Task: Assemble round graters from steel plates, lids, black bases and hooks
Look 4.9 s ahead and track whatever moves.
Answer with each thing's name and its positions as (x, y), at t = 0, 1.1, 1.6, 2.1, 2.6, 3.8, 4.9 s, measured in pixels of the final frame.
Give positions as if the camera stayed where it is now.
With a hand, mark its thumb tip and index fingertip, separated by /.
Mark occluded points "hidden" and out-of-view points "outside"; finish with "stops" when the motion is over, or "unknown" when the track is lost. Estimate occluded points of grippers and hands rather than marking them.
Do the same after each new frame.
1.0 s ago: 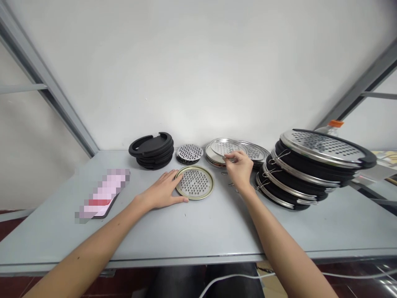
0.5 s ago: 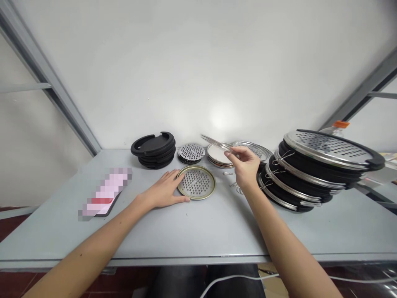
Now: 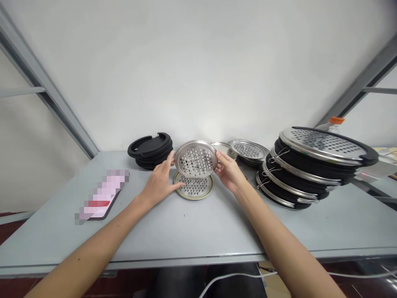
perforated silver steel lid: (195, 160) (193, 166) (191, 167) (192, 173) (195, 174) (193, 174) (194, 182)
left hand: (183, 183)/(173, 151) (184, 183)/(176, 156) (183, 183)/(176, 158) (186, 187)/(180, 165) (189, 190)/(183, 167) (188, 188)/(185, 169) (189, 197)/(186, 172)
right hand: (215, 152)/(215, 152) (211, 157)/(207, 158) (201, 187)/(203, 157) (201, 190)/(202, 166) (206, 191)/(204, 163) (203, 190)/(204, 168) (205, 199)/(204, 175)

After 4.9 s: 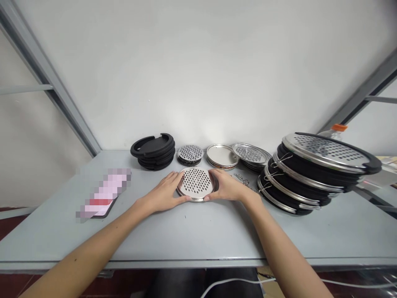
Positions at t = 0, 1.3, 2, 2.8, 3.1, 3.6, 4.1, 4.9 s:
perforated silver steel lid: (195, 183) (196, 180) (194, 172) (198, 155) (197, 168) (194, 167) (195, 170) (198, 174)
gold-rimmed plate with blue underside: hidden hidden (195, 180) (198, 167) (198, 175) (195, 172) (196, 165) (200, 179)
left hand: (190, 199)/(188, 173) (191, 195)/(190, 174) (185, 183)/(189, 171) (181, 171)/(182, 161) (185, 179)/(185, 159) (183, 177)/(184, 169) (182, 169)/(181, 167) (187, 183)/(188, 163)
right hand: (206, 201)/(206, 177) (204, 203)/(199, 170) (206, 178)/(204, 165) (208, 172)/(207, 170) (209, 175)/(202, 166) (202, 179)/(204, 157) (203, 174)/(200, 173) (201, 185)/(194, 173)

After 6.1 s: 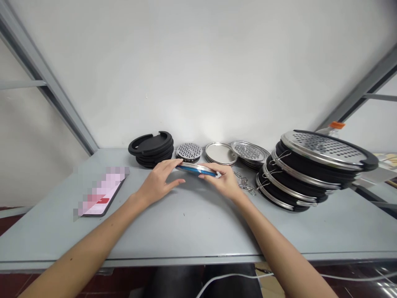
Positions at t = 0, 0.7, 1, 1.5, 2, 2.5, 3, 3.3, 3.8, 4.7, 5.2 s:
perforated silver steel lid: (198, 167) (191, 176) (190, 179) (195, 185) (199, 184) (203, 183) stops
round black plastic base: (150, 142) (150, 142) (150, 142) (150, 142) (150, 142) (150, 142) (150, 142) (150, 143) (149, 142) (193, 157) (186, 163)
left hand: (184, 180)/(185, 161) (184, 187)/(184, 168) (184, 193)/(182, 169) (187, 196)/(187, 172) (185, 186)/(186, 171) (131, 147)/(133, 142) (142, 156)/(144, 150) (146, 157)/(147, 146) (155, 154)/(156, 149) (175, 173)/(180, 161) (162, 158)/(173, 156)
right hand: (200, 177)/(198, 167) (191, 193)/(190, 180) (190, 197)/(187, 185) (193, 183)/(192, 169) (194, 182)/(196, 169) (198, 180)/(199, 171) (199, 181)/(200, 170) (199, 181)/(200, 170) (199, 181)/(200, 173) (204, 169)/(201, 157) (205, 171)/(201, 168)

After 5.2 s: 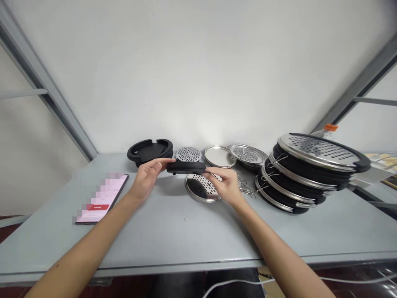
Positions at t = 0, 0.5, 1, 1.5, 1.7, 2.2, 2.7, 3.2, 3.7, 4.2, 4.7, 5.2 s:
perforated silver steel lid: (204, 186) (204, 186) (208, 184) (208, 183) (208, 182) (207, 176) (200, 181) (203, 183) (198, 187) (197, 192) (197, 192) (194, 191)
round black plastic base: (187, 168) (186, 179) (176, 182) (174, 183) (171, 183) (170, 188) (177, 183) (181, 185) (185, 188) (188, 193) stops
left hand: (162, 163)/(173, 161) (180, 189)/(183, 184) (172, 197)/(170, 192) (169, 202)/(165, 197) (164, 202)/(160, 197) (162, 206)/(161, 202) (178, 189)/(178, 177) (181, 199)/(184, 175) (184, 204)/(191, 182) (183, 209)/(189, 182) (178, 205)/(184, 180) (179, 207)/(185, 177)
right hand: (205, 175)/(201, 172) (198, 184)/(189, 182) (195, 206)/(194, 172) (200, 198)/(190, 176) (201, 196)/(191, 173) (202, 187)/(195, 170) (195, 198)/(187, 185) (200, 182)/(201, 171) (195, 186)/(194, 177) (196, 186)/(192, 177) (208, 208)/(199, 174) (207, 213)/(196, 174)

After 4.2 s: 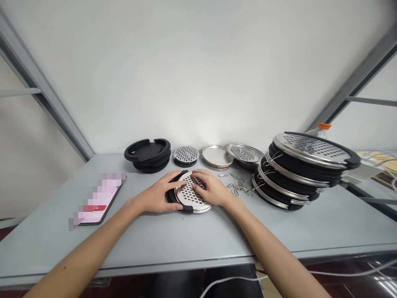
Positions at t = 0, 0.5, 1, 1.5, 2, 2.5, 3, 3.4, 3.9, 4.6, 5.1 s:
perforated silver steel lid: (195, 191) (194, 191) (192, 190) (190, 190) (192, 189) (191, 189) (190, 189) (190, 188) (186, 185) (186, 183) (185, 166)
round black plastic base: (186, 192) (187, 192) (187, 191) (187, 191) (188, 190) (188, 190) (187, 190) (186, 189) (184, 186) (183, 185) (185, 176)
left hand: (180, 209)/(187, 181) (176, 204)/(182, 179) (176, 206)/(183, 176) (177, 207)/(181, 173) (172, 203)/(174, 174) (174, 203)/(177, 175) (175, 206)/(178, 173) (176, 206)/(178, 172) (176, 211)/(180, 174) (179, 207)/(184, 180) (169, 176)/(180, 171)
right hand: (194, 185)/(189, 176) (206, 207)/(197, 174) (204, 212)/(194, 173) (199, 213)/(192, 172) (203, 210)/(196, 172) (204, 209)/(198, 166) (203, 209)/(198, 166) (201, 208)/(196, 166) (193, 206)/(191, 168) (191, 194)/(190, 169) (197, 178)/(196, 163)

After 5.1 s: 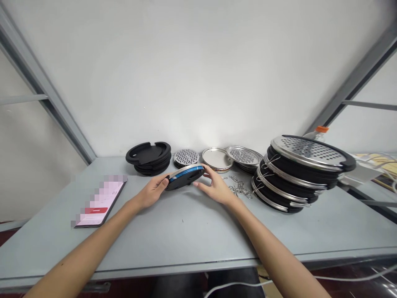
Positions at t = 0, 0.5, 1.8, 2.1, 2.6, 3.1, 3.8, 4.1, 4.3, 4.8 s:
perforated silver steel lid: (185, 169) (187, 175) (186, 185) (186, 185) (185, 186) (186, 185) (185, 177) hidden hidden hidden
gold-rimmed plate with blue underside: (186, 172) (187, 180) hidden hidden hidden hidden (183, 185) (184, 165) (182, 162) hidden
round black plastic base: (185, 179) (187, 183) (186, 186) (186, 186) (185, 187) (186, 186) (186, 181) (185, 181) (186, 182) (185, 194)
left hand: (170, 179)/(180, 173) (178, 191)/(180, 171) (179, 204)/(185, 182) (179, 204)/(186, 183) (179, 206)/(182, 179) (179, 204)/(181, 178) (174, 186)/(180, 175) (163, 174)/(176, 175) (167, 176)/(174, 166) (182, 212)/(185, 176)
right hand: (197, 181)/(196, 166) (200, 180)/(200, 171) (190, 207)/(185, 185) (189, 206)/(185, 184) (190, 209)/(188, 180) (191, 208)/(188, 179) (198, 183)/(197, 167) (197, 180)/(198, 173) (199, 176)/(197, 173) (196, 179)/(193, 181)

